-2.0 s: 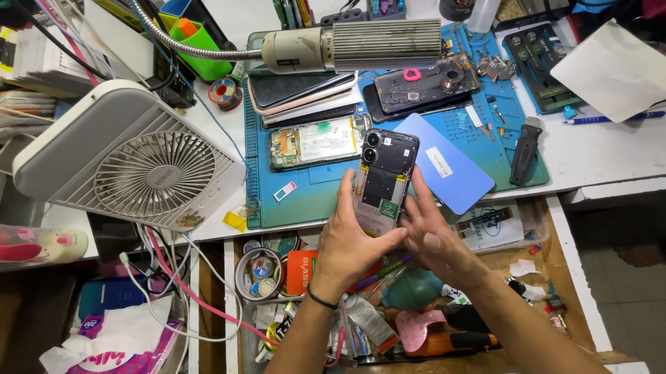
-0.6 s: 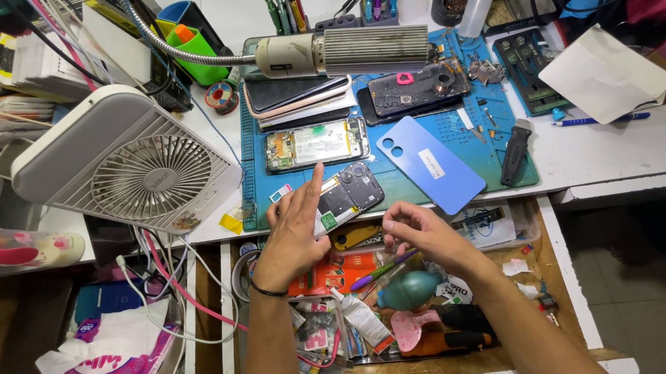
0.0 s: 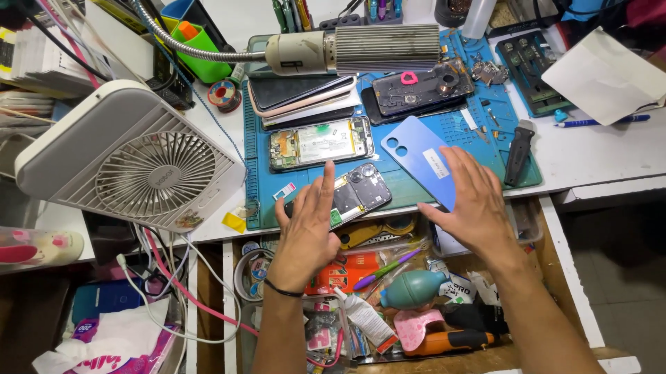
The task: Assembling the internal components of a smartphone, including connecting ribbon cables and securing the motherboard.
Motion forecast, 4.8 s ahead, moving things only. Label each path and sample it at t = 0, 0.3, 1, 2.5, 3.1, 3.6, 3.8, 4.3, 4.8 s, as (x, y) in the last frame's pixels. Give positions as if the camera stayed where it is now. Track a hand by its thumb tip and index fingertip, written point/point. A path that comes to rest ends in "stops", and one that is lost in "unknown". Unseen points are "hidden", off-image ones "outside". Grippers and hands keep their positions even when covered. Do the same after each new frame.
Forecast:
opened black smartphone with dual cameras: (341, 199) (341, 199) (341, 199) (341, 199) (343, 198) (407, 197) (420, 198) (564, 169) (551, 167)
blue phone back cover with silver interior: (433, 163) (434, 164) (394, 179) (456, 160) (454, 162) (462, 166) (462, 166) (462, 166) (412, 149)
left hand: (325, 239)/(331, 163) (322, 227)/(326, 154) (411, 234)/(372, 167) (343, 233)/(306, 158) (340, 232)/(312, 158) (413, 241)/(339, 166) (419, 264)/(345, 166) (452, 224)/(495, 197) (386, 181)/(381, 166)
right hand: (420, 207)/(442, 149) (435, 205)/(456, 140) (418, 228)/(407, 167) (442, 195)/(459, 151) (433, 183)/(450, 146) (393, 228)/(406, 191) (410, 206)/(403, 181) (581, 168)/(553, 139) (565, 166)/(550, 127)

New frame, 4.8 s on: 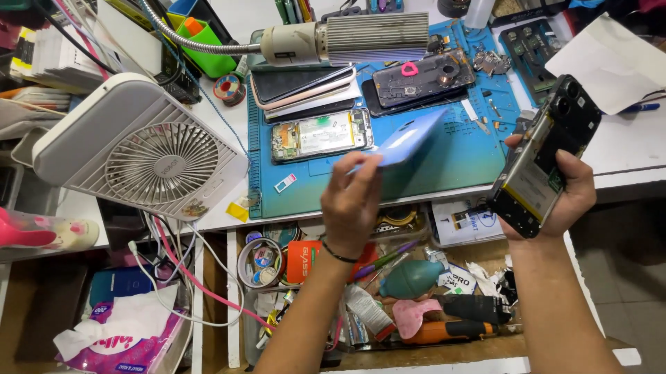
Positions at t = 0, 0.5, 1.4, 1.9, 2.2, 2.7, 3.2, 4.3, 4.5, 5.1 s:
opened black smartphone with dual cameras: (545, 156) (502, 164) (489, 165) (493, 162) (492, 164) (470, 174) (416, 251) (469, 154) (467, 157) (455, 168)
blue phone back cover with silver interior: (408, 140) (389, 166) (392, 169) (392, 169) (392, 169) (399, 165) (432, 148) (431, 130) stops
small SIM tray with pink card: (285, 183) (285, 183) (289, 181) (292, 178) (366, 170) (393, 151) (430, 127) stops
left hand: (382, 171)/(376, 156) (351, 179)/(305, 142) (290, 183)/(284, 186) (286, 182)/(284, 177) (362, 175)/(360, 168) (390, 200)/(382, 150) (405, 183)/(408, 131) (368, 229)/(364, 247) (378, 229)/(372, 234) (373, 227)/(367, 230)
right hand: (559, 155)/(547, 117) (519, 160)/(495, 136) (502, 157)/(476, 139) (495, 154)/(487, 138) (493, 156)/(481, 138) (473, 168)/(465, 150) (405, 249)/(384, 231) (471, 149)/(473, 129) (468, 150)/(483, 120) (459, 172)/(444, 161)

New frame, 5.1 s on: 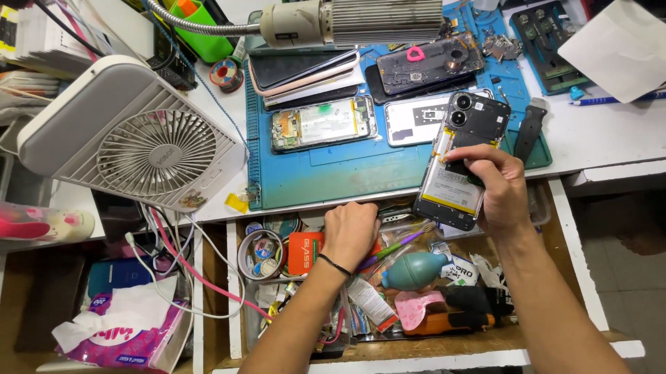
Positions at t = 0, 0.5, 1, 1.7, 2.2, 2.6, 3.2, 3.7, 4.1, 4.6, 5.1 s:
opened black smartphone with dual cameras: (462, 160) (468, 158) (477, 156) (482, 156) (484, 155) (476, 161) (486, 165) stops
left hand: (374, 219)/(368, 222) (380, 225)/(383, 214) (368, 223)/(376, 220) (375, 223)/(386, 223) (379, 220)/(380, 221) (390, 220)/(390, 228) (375, 219)/(383, 224) (375, 215)/(375, 224) (387, 216)/(384, 224) (385, 235)/(389, 234) (380, 228)/(387, 223)
right hand: (465, 163)/(450, 152) (474, 163)/(456, 159) (484, 162)/(468, 160) (489, 162)/(475, 161) (491, 162)/(477, 162) (485, 166)/(472, 168) (503, 170)/(502, 175) (507, 171)/(506, 178) (515, 171)/(509, 176) (510, 172)/(502, 177) (510, 173)/(502, 177)

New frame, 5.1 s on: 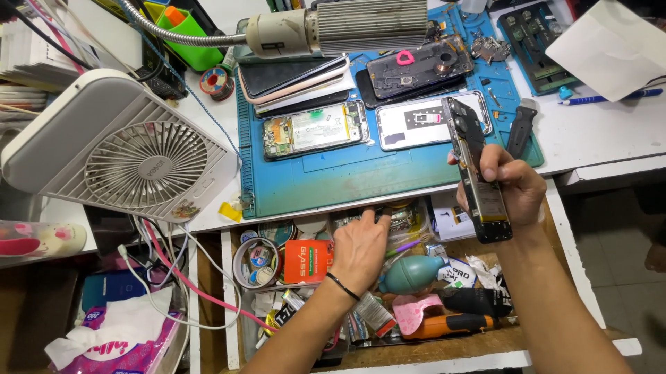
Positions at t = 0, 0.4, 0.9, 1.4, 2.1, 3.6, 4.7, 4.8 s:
opened black smartphone with dual cameras: (478, 169) (477, 172) (479, 180) (465, 185) (396, 220) (498, 150) (508, 142) (510, 142)
left hand: (376, 230)/(383, 226) (375, 224)/(381, 231) (381, 222)/(373, 231) (358, 225)/(365, 227) (280, 175)/(251, 150) (371, 232)/(381, 224) (364, 229)/(377, 222) (380, 232)/(370, 235)
right hand: (501, 172)/(494, 176) (503, 173)/(498, 179) (497, 179)/(499, 188) (486, 182)/(482, 190) (402, 217)/(399, 226) (524, 156)/(515, 168) (533, 150)/(527, 166) (534, 150)/(527, 165)

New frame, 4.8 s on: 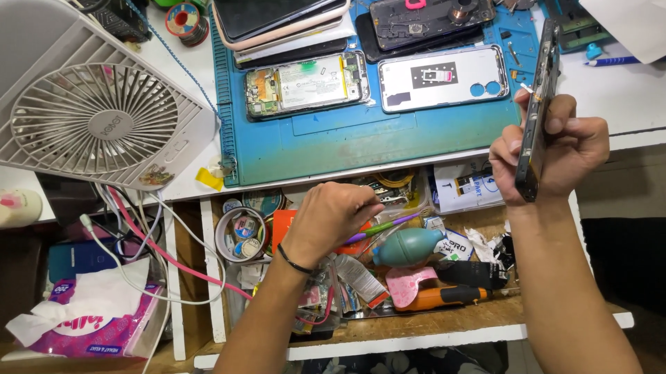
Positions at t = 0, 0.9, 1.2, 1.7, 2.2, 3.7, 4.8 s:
opened black smartphone with dual cameras: (538, 110) (544, 108) (547, 106) (537, 112) (533, 115) (534, 118) (524, 121)
teal rubber air blower: (407, 247) (374, 176) (454, 258) (495, 251) stops
purple and green pry tool: (381, 228) (381, 228) (381, 228) (379, 234) (377, 239) (410, 244) hidden
orange screen protector box: (312, 232) (312, 232) (312, 232) (312, 232) (312, 232) (303, 243) (320, 236)
white spare-part packet with blue print: (469, 186) (469, 186) (469, 186) (469, 186) (494, 189) stops
left hand: (380, 207)/(369, 209) (366, 181)/(362, 143) (410, 210)/(417, 193) (434, 226)/(436, 198) (465, 210)/(454, 204) (390, 232)/(385, 238) (352, 200)/(352, 211)
right hand: (566, 120)/(555, 138) (572, 120)/(561, 138) (574, 122)/(564, 139) (563, 124)/(556, 137) (561, 124)/(551, 137) (562, 127)/(551, 141) (552, 129)/(544, 139)

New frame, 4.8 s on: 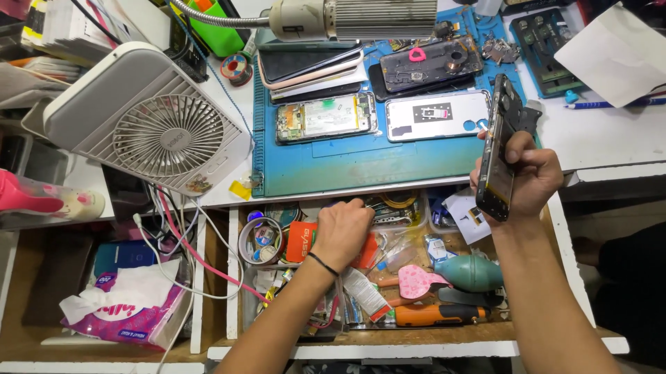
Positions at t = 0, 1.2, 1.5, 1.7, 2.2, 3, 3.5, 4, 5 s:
opened black smartphone with dual cameras: (499, 148) (380, 220) (378, 218) (377, 217) (377, 218) (385, 218) stops
gray precision screwdriver: hidden (289, 160) (316, 171) (347, 182) (354, 184) hidden hidden hidden hidden
left hand: (359, 217)/(358, 227) (296, 164)/(277, 148) (330, 179)/(285, 146) (355, 191)/(339, 169) (356, 195)/(348, 171) (378, 184)/(393, 151) (379, 178)/(388, 157) (377, 189)/(400, 165) (384, 170)/(367, 168)
right hand: (523, 154)/(517, 163) (384, 220)/(381, 230) (385, 217)/(378, 228) (385, 215)/(377, 226) (385, 215)/(376, 224) (386, 205)/(379, 214) (388, 205)/(380, 217) (387, 204)/(377, 211) (390, 209)/(377, 189)

